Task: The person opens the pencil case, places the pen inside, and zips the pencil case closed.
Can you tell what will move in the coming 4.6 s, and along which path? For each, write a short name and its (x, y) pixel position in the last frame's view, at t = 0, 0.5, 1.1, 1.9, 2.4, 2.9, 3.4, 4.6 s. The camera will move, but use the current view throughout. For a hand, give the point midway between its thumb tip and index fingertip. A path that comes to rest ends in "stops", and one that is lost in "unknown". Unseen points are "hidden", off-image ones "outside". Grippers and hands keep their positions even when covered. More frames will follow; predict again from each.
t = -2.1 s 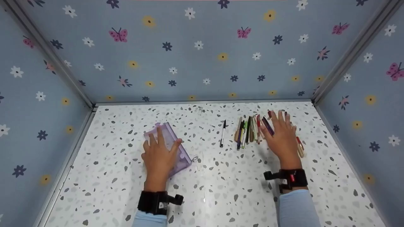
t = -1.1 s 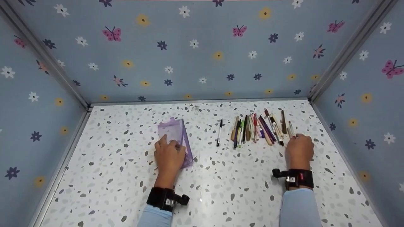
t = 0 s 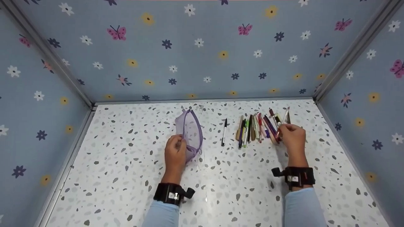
white pen with red cap: (283, 121) (225, 120) (193, 133) hidden hidden hidden hidden hidden
beige pen: (295, 142) (295, 142) (295, 142) (295, 142) (295, 142) (294, 135) (294, 130) (270, 126)
right hand: (275, 122) (219, 120) (188, 133) (205, 125) (250, 118) (281, 124) (289, 132) (267, 116)

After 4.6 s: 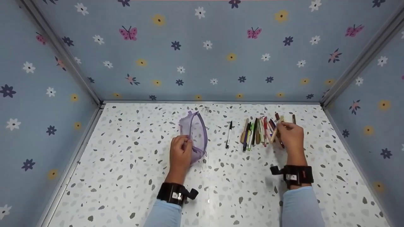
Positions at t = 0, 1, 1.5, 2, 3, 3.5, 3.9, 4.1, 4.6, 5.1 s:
beige pen: (276, 130) (206, 132) (197, 140) hidden hidden hidden hidden hidden hidden hidden
brown pen: (294, 119) (294, 119) (294, 119) (294, 119) (294, 119) (297, 126) (292, 126) (295, 130) stops
right hand: (273, 120) (201, 123) (192, 130) (196, 128) (275, 124) (289, 131) stops

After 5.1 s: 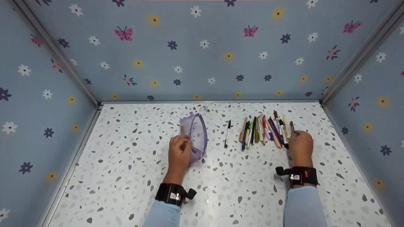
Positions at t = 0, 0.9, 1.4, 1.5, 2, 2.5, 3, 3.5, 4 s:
brown pen: (292, 129) (252, 125) (215, 129) (210, 130) hidden hidden hidden hidden hidden
right hand: (289, 130) (248, 117) (211, 121) (206, 122) (193, 129) (222, 123) (249, 123) (273, 122) (282, 129)

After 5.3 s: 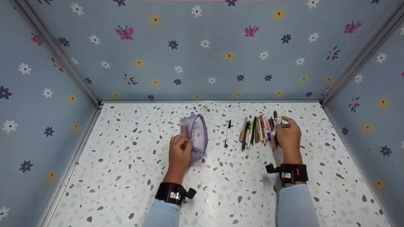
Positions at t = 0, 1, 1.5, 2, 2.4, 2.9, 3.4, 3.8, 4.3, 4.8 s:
pale yellow pen: (282, 123) (205, 128) hidden hidden hidden hidden hidden hidden hidden hidden
slim black pen: hidden (285, 136) (285, 136) (285, 136) (285, 131) (284, 127) (284, 128) (284, 128) (282, 128) (260, 127)
right hand: (275, 117) (199, 127) (198, 131) (240, 122) (268, 122) (278, 128) (279, 129) (278, 128) (277, 123) (255, 121)

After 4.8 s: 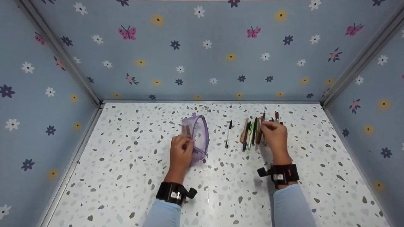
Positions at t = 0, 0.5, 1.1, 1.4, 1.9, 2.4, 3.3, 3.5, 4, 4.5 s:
slim black pen: (261, 127) (223, 130) (197, 137) hidden hidden hidden hidden hidden hidden hidden
white marker with black cap: (283, 132) (283, 132) (283, 132) (283, 132) (283, 132) (283, 131) (282, 129) (282, 129) (282, 129) (265, 126)
right hand: (256, 122) (220, 124) (195, 131) (207, 128) (243, 123) (267, 121) (276, 130) (276, 130) (278, 128) (263, 118)

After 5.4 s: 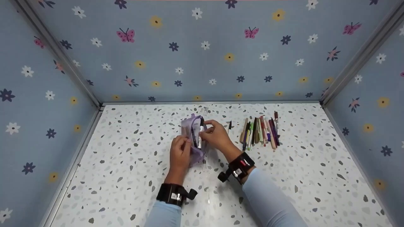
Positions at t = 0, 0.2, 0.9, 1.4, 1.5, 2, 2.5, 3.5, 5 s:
white pen with maroon cap: (276, 123) (276, 123) (276, 123) (276, 123) (276, 123) (279, 126) (278, 127) (249, 126) hidden
right hand: (197, 125) (194, 128) (244, 119) (268, 122) (267, 124) (272, 127) (273, 129) (244, 121) (232, 126)

